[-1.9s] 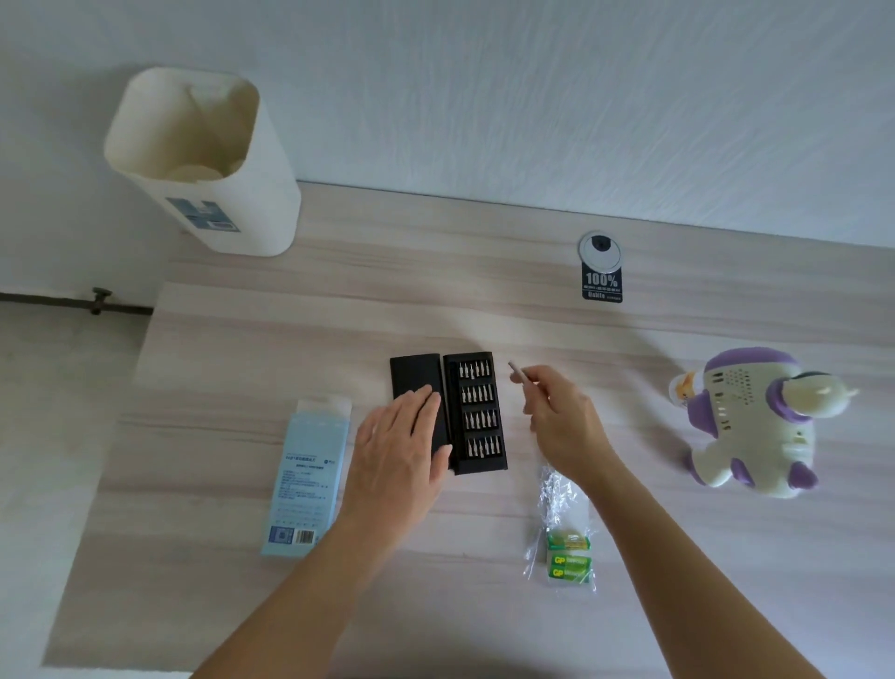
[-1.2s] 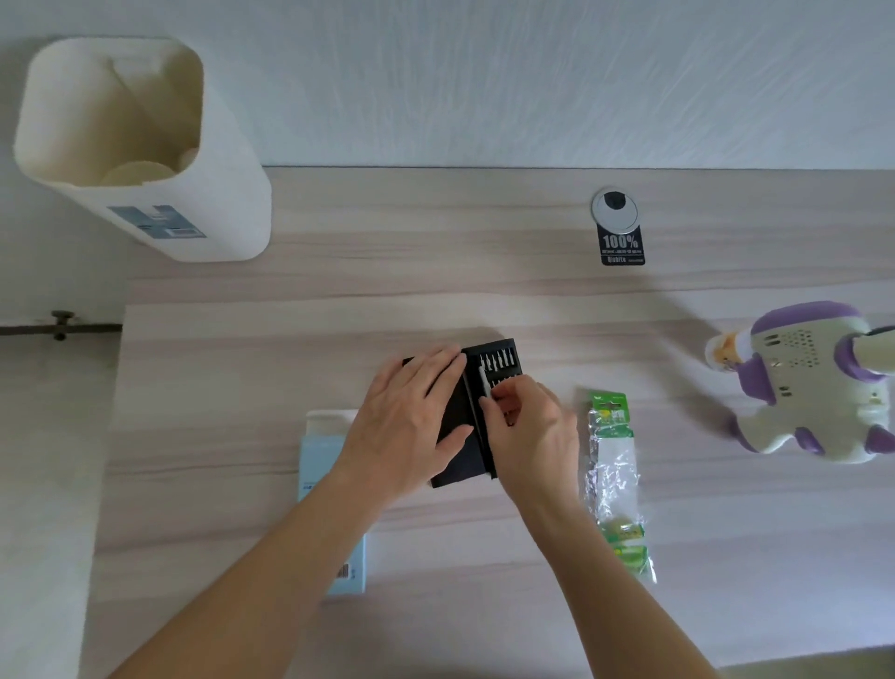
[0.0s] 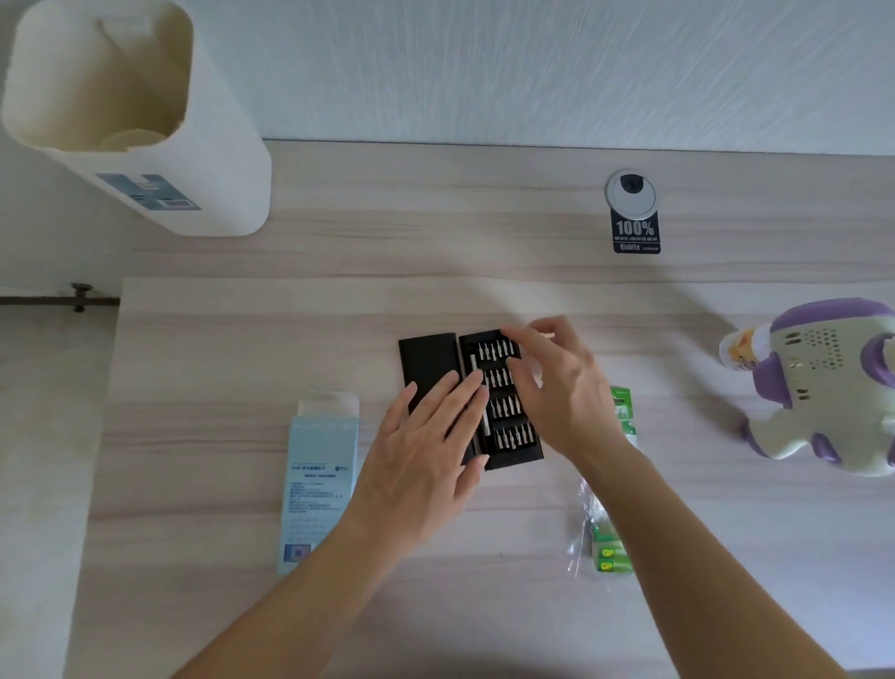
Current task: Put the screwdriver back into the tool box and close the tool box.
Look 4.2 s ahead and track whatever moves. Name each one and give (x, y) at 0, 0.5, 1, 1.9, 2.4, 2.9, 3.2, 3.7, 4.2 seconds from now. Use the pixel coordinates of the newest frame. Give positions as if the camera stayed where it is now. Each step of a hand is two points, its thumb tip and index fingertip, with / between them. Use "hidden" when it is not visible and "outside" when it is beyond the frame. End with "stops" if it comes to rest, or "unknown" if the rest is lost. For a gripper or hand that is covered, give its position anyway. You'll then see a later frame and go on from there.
thin silver screwdriver: (481, 395) (483, 397) (484, 398) (482, 393) (482, 396) (489, 386) (490, 387) (532, 390) hidden
black tool box tray with bits: (502, 399) (503, 398) (504, 398) (502, 398) (505, 399) (513, 392) (511, 394) (559, 396) (627, 401)
black tool box case cover: (436, 392) (437, 397) (437, 397) (438, 401) (446, 400) (456, 396) (452, 404) (460, 405) (560, 491)
left hand: (476, 453)/(475, 388) (487, 457)/(472, 396) (492, 463)/(476, 401) (459, 412)/(402, 376) (466, 414)/(416, 384) (442, 415)/(425, 385) (443, 406)/(426, 393) (443, 410)/(443, 382) (558, 497)/(526, 466)
right hand: (517, 359)/(506, 331) (506, 364)/(494, 326) (508, 367)/(501, 329) (481, 418)/(538, 403) (487, 419)/(534, 403) (494, 406)/(507, 399) (494, 407)/(503, 396) (557, 415)/(550, 388) (572, 485)/(564, 443)

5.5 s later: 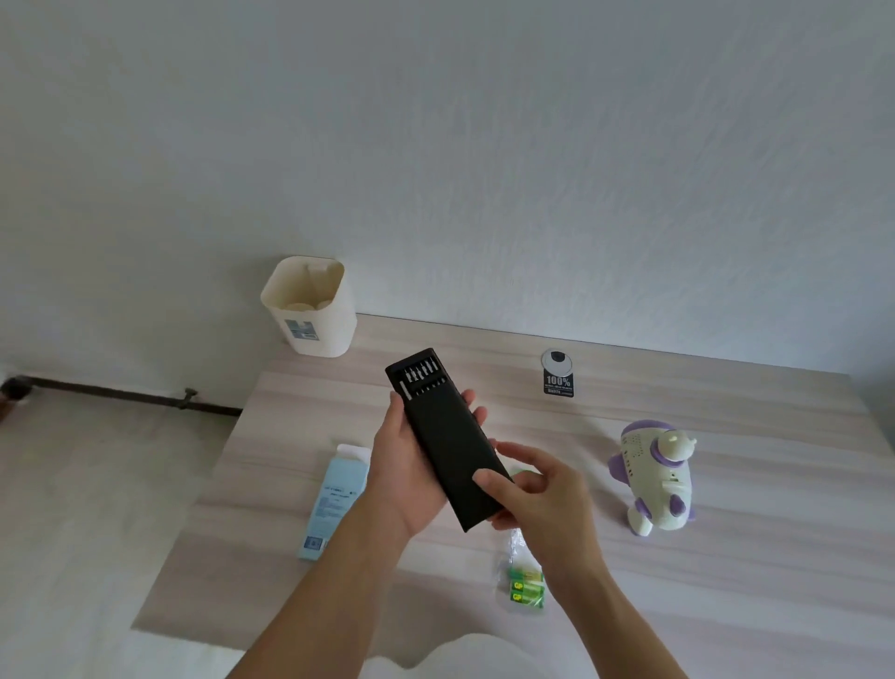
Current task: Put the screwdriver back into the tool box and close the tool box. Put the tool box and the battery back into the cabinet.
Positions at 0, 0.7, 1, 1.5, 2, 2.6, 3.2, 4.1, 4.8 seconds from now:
thin silver screwdriver: hidden (410, 391) (434, 399) (456, 400) hidden hidden hidden hidden hidden
black tool box tray with bits: (434, 406) (432, 401) (455, 407) (477, 405) (491, 402) hidden hidden hidden hidden
black tool box case cover: (459, 455) (453, 473) (472, 488) (495, 488) (494, 476) (494, 441) (499, 440) (349, 509) (331, 498)
left hand: (398, 391)/(457, 387) (458, 424)/(458, 398) (482, 442)/(485, 414) (486, 451)/(484, 423) (490, 433)/(492, 442) (489, 428)/(488, 453) (495, 447)/(492, 441) (349, 509)/(347, 499) (343, 495)/(326, 508)
right hand: (476, 477)/(491, 451) (464, 476)/(470, 496) (476, 464)/(477, 509) (502, 463)/(494, 490) (507, 449)/(505, 492) (511, 440)/(505, 478) (507, 447)/(498, 461) (437, 496)/(434, 488) (536, 565)/(548, 580)

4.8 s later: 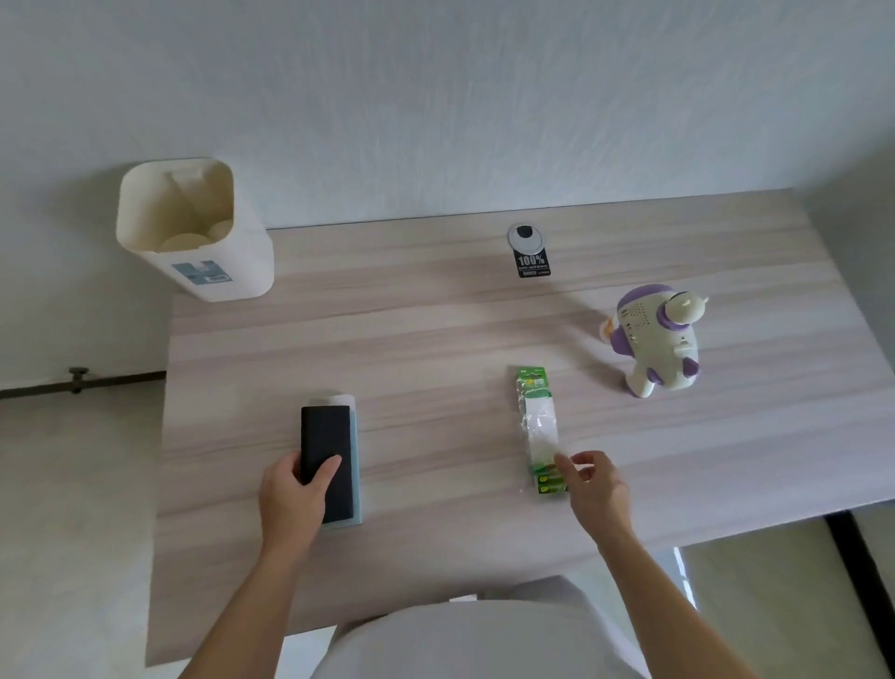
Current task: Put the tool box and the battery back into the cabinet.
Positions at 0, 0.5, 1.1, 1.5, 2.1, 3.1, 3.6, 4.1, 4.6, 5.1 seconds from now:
black tool box case cover: (327, 463) (345, 463) (380, 470) (413, 481) (459, 446) (389, 495) outside outside hidden hidden
light blue cardboard box: (350, 463) (350, 463) (413, 472) (444, 482) (503, 445) (449, 513) outside hidden hidden hidden
green battery pack: (540, 428) (540, 428) (545, 428) (557, 430) (586, 402) (498, 428) outside outside hidden hidden
left hand: (341, 457)/(324, 475) (367, 465)/(333, 457) (411, 475)/(360, 462) (441, 480)/(414, 462) (480, 435)/(468, 428) (406, 469)/(385, 456) outside outside unknown
right hand: (559, 458)/(572, 466) (538, 458)/(569, 468) (536, 458)/(561, 469) (536, 460)/(562, 475) (559, 431)/(561, 434) (488, 436)/(490, 444) outside outside unknown

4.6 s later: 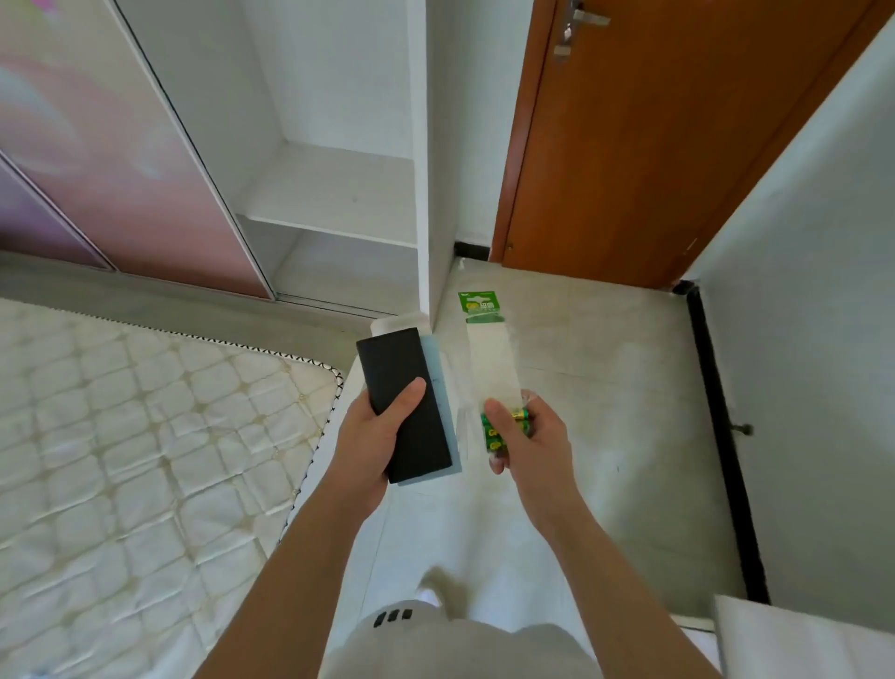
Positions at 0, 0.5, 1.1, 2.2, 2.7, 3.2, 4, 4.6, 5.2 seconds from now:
black tool box case cover: (404, 405) (360, 303) (351, 173) (275, 94) (298, 94) (307, 134) (343, 198) (341, 200) (325, 201)
light blue cardboard box: (438, 402) (387, 301) (368, 173) (291, 97) (313, 99) (321, 142) (354, 205) stops
green battery pack: (494, 371) (425, 268) (387, 137) (304, 71) (331, 77) (350, 132) (369, 197) stops
left hand: (422, 384)/(414, 382) (371, 282)/(365, 289) (357, 154)/(351, 170) (280, 80)/(276, 94) (306, 88)/(301, 95) (312, 130)/(309, 138) (348, 197)/(344, 198) (345, 198)/(341, 200) (327, 198)/(321, 200)
right hand: (487, 403)/(494, 418) (422, 290)/(428, 301) (391, 154)/(394, 160) (305, 83)/(313, 90) (329, 86)/(337, 95) (341, 136)/(347, 148) (363, 203)/(368, 204) (362, 206)/(375, 209) (366, 209)/(379, 210)

